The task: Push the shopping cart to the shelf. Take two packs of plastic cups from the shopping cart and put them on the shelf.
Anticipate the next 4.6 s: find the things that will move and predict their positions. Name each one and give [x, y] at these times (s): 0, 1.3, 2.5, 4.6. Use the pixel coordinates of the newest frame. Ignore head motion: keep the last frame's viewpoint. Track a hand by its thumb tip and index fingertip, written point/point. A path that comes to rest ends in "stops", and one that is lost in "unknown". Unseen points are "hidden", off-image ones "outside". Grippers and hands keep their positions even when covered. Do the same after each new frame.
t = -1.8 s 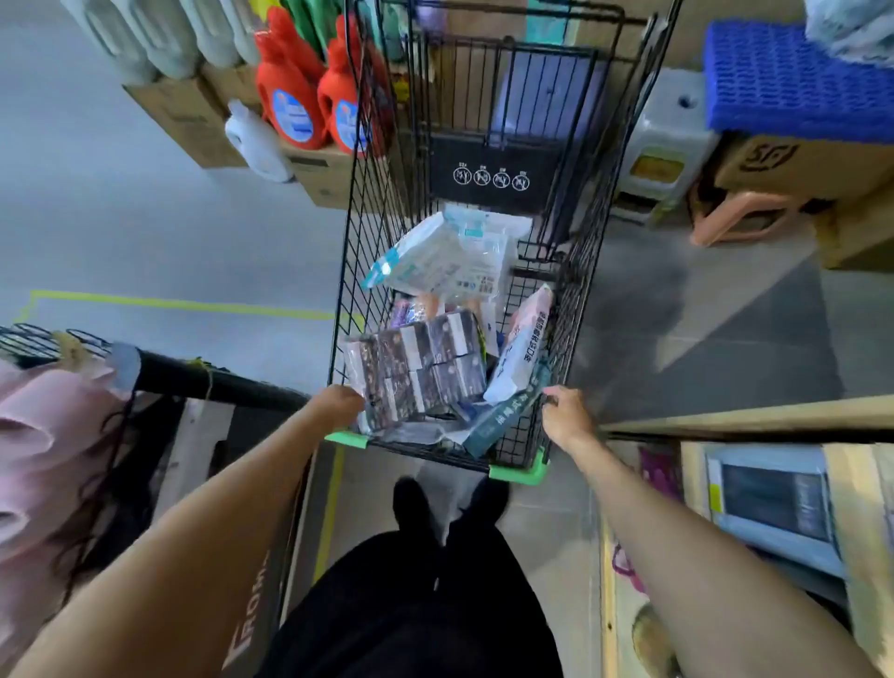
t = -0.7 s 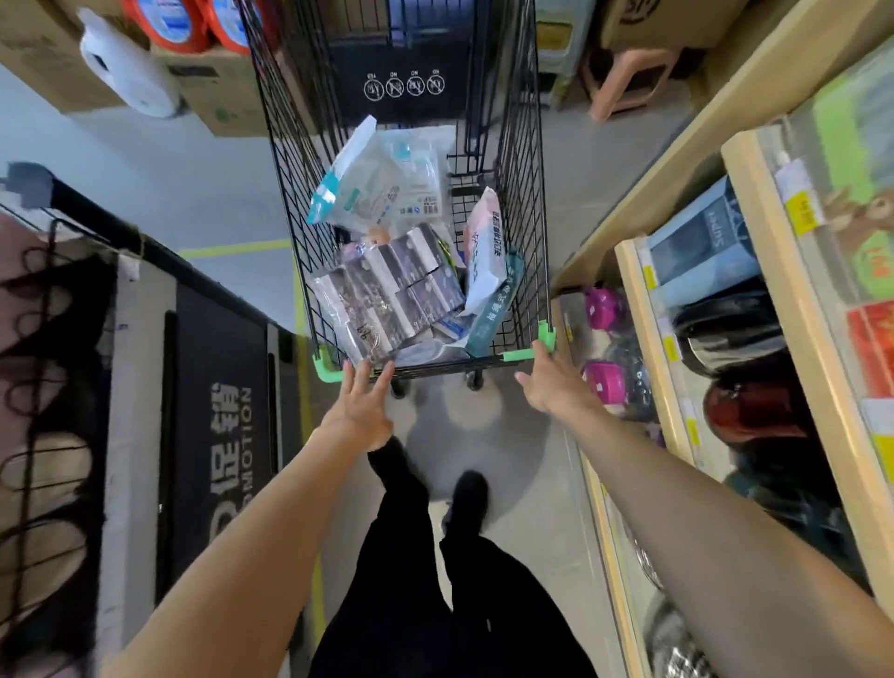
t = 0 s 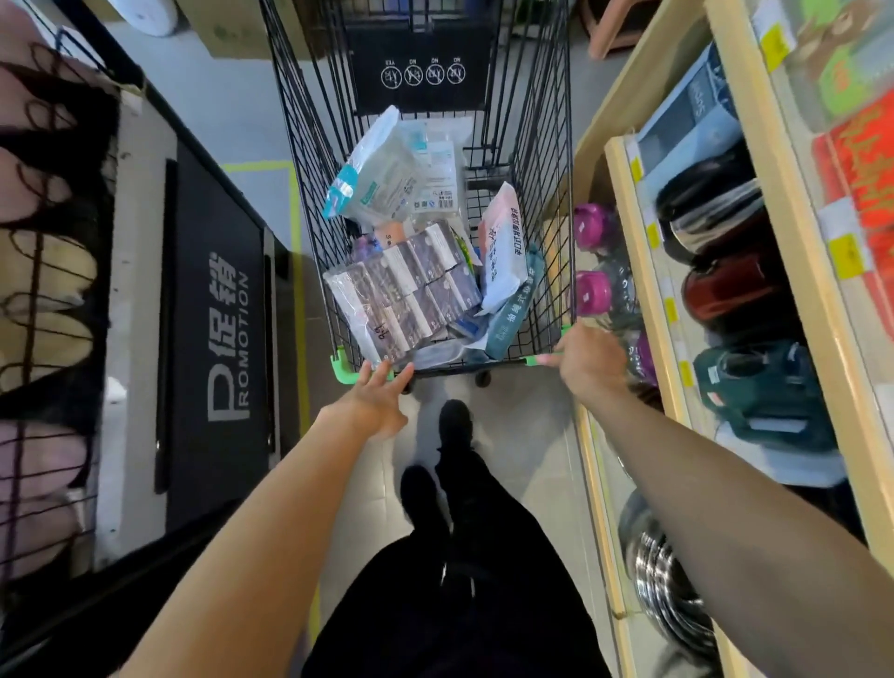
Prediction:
black wire shopping cart: [433, 168] [490, 433] stops
pack of clear plastic cups: [374, 173] [426, 500] [420, 436] outside
pack of clear plastic cups: [437, 168] [497, 455] [478, 411] outside
white, pink and blue garbage bag pack: [503, 247] [575, 538] stops
dark purple tissue multipack: [405, 291] [487, 614] stops
teal and blue package: [513, 308] [580, 641] stops
left hand: [395, 414]/[408, 362] [487, 598]/[478, 611] [415, 444]/[395, 435] outside
right hand: [533, 360]/[564, 362] outside/[592, 662] [480, 443]/[494, 429] outside

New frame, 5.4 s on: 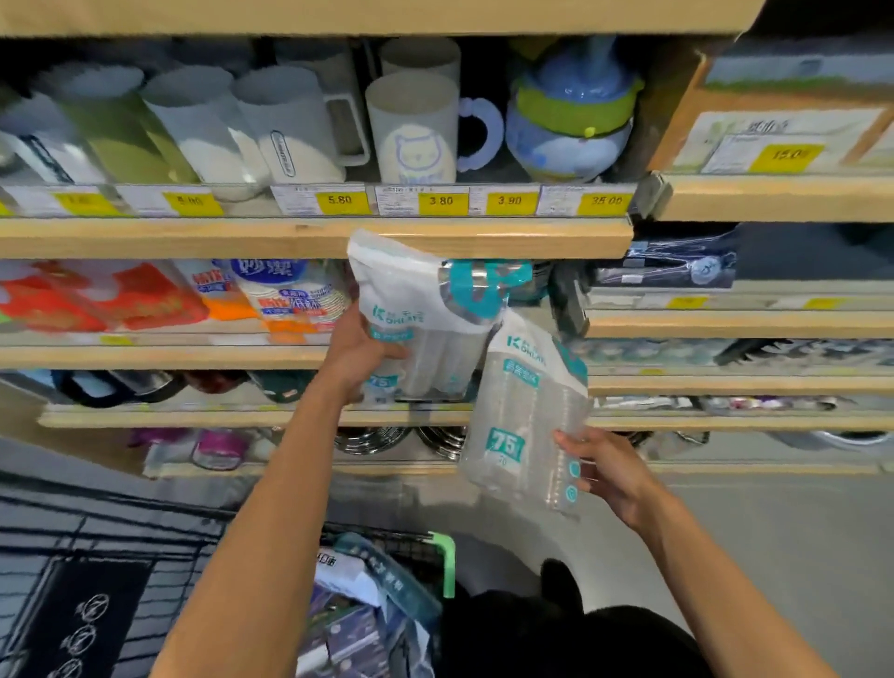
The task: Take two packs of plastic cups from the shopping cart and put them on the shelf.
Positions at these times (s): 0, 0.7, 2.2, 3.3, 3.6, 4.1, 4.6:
pack of clear plastic cups: [430, 319] [437, 302] [396, 301] stops
pack of clear plastic cups: [524, 412] [545, 399] [523, 331] [523, 297] [519, 296] [521, 299] [527, 296]
left hand: [411, 358]/[394, 313] [426, 289]/[415, 281] [487, 367]/[474, 333] [486, 326]/[466, 295] [482, 320]/[462, 286] [476, 312]/[467, 299] [458, 375]/[455, 376]
right hand: [551, 437]/[545, 435] [566, 425]/[561, 418] [547, 328]/[582, 322] [547, 338]/[564, 303] [541, 340]/[568, 293] [533, 352]/[562, 296] [498, 383]/[494, 376]

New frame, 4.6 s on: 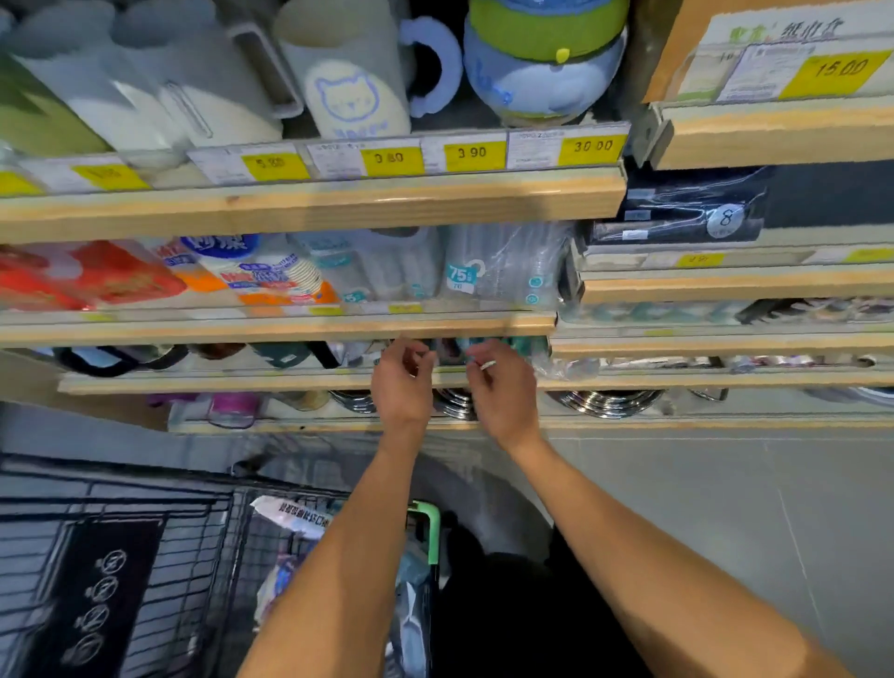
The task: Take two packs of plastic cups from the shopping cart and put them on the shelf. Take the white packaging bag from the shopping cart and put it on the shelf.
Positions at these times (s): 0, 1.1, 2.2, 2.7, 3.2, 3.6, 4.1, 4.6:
black wire shopping cart: [189, 580] [251, 677] outside [743, 672] [718, 663] stops
white, pink and blue garbage bag pack: [296, 517] [355, 588] [763, 618] [792, 583] [772, 588] [836, 620] outside outside
teal and blue package: [412, 587] [402, 564] [756, 585] [834, 577] stops
left hand: [432, 353]/[428, 354] outside outside outside outside [794, 646]/[810, 640] [778, 581]/[797, 573] outside
right hand: [474, 362]/[469, 354] [468, 607]/[451, 595] [846, 638]/[778, 623] [775, 576]/[743, 531] [772, 564]/[771, 562] [771, 546]/[764, 545] outside outside

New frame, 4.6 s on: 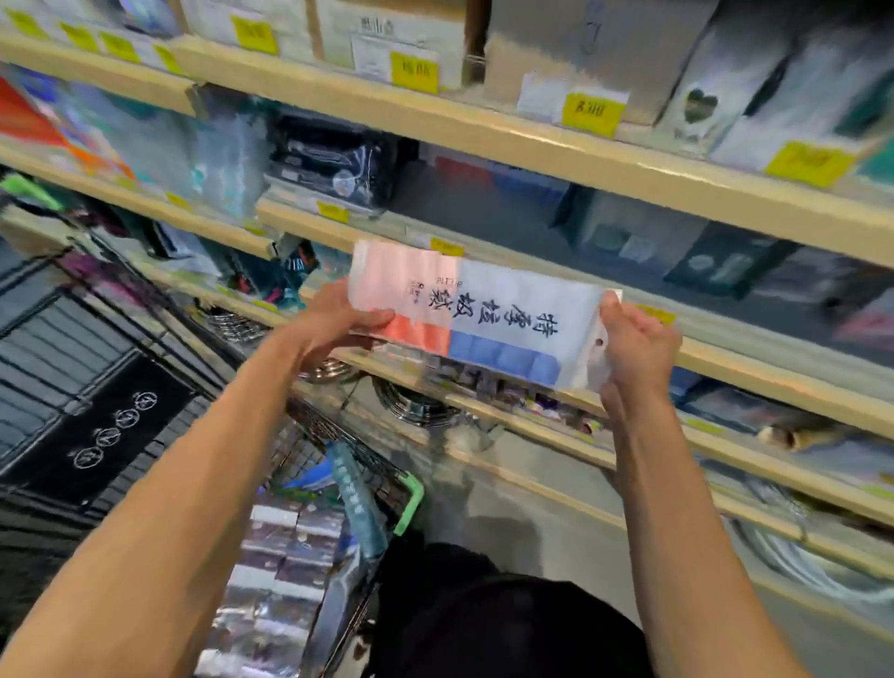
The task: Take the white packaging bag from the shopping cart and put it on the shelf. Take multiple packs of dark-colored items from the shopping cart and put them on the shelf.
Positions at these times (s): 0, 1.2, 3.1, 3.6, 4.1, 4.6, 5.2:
white, pink and blue garbage bag pack: [482, 316] [473, 210] [489, 185] [495, 190] stops
dark purple tissue multipack: [272, 587] [272, 587] [272, 587] [272, 587] [249, 546] [257, 549] [218, 457]
left hand: [394, 323]/[394, 301] [423, 203]/[409, 195] unknown
right hand: [601, 294]/[596, 318] [548, 243]/[543, 248] [493, 216]/[499, 198] [360, 271]/[350, 265] [299, 489]/[300, 500] [298, 535]/[299, 541] [227, 495]/[231, 526]

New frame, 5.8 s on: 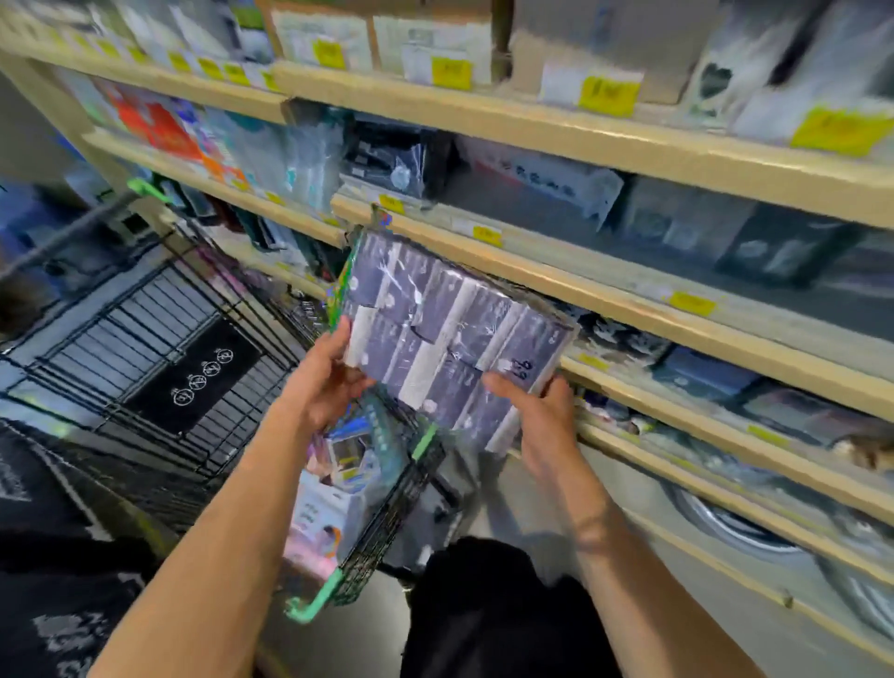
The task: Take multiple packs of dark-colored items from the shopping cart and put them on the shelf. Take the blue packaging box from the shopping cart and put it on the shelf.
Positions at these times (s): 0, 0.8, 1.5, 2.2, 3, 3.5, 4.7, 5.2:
dark purple tissue multipack: [450, 340] [466, 291] [509, 271] [519, 183] stops
teal and blue package: [383, 433] [383, 433] [383, 433] [383, 433] [383, 433] [383, 433] [377, 429] [324, 420]
left hand: [347, 321]/[359, 330] [453, 314]/[474, 259] [447, 266]/[444, 237] [459, 177]/[459, 163] [446, 198]/[443, 166] [328, 370]/[333, 363] [307, 508]/[305, 507] [277, 387]/[282, 397]
right hand: [477, 370]/[518, 368] [529, 324]/[574, 270] [558, 293]/[583, 293] [596, 191]/[605, 196] [566, 191]/[587, 209] [396, 333]/[399, 354] [383, 452]/[395, 442] [345, 444]/[348, 426]

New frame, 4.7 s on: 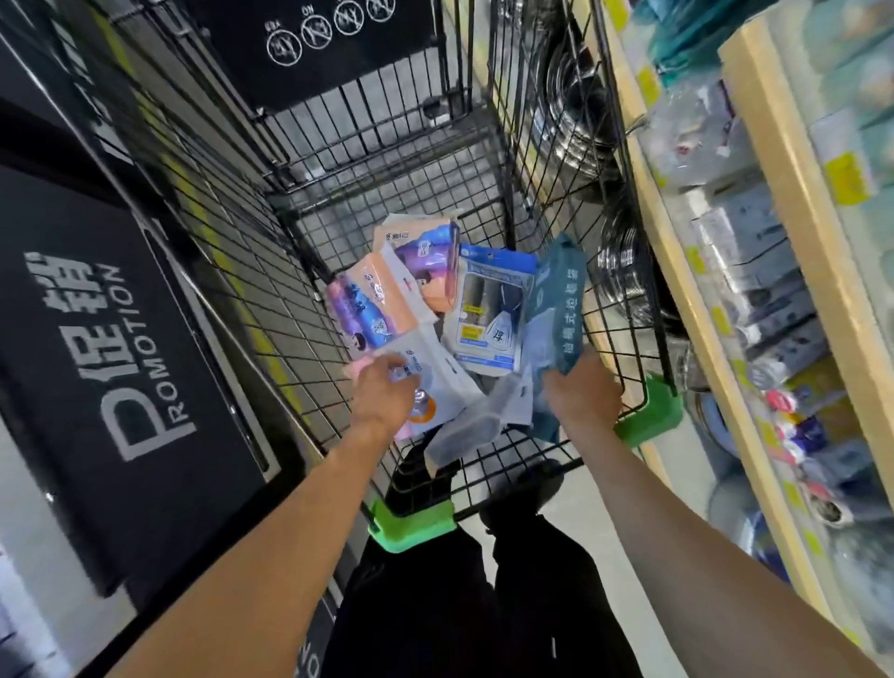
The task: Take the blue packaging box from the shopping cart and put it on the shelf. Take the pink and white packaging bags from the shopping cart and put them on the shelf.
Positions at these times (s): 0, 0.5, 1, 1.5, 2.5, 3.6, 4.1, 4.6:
black wire shopping cart: [391, 196] [391, 196] [391, 196] [391, 196] [391, 196] [391, 196] [395, 187] [432, 251]
teal and blue package: [555, 328] [547, 340] [751, 464] outside outside outside hidden hidden
left hand: [415, 377]/[407, 362] [490, 211]/[481, 226] [808, 407]/[790, 303] outside outside [505, 461]/[525, 482] [434, 564]/[426, 502] [478, 664]/[473, 583]
right hand: [549, 370]/[569, 362] [569, 413]/[590, 389] [862, 586]/[869, 498] outside outside [719, 468]/[696, 460] [572, 529]/[550, 470] [611, 605]/[588, 532]

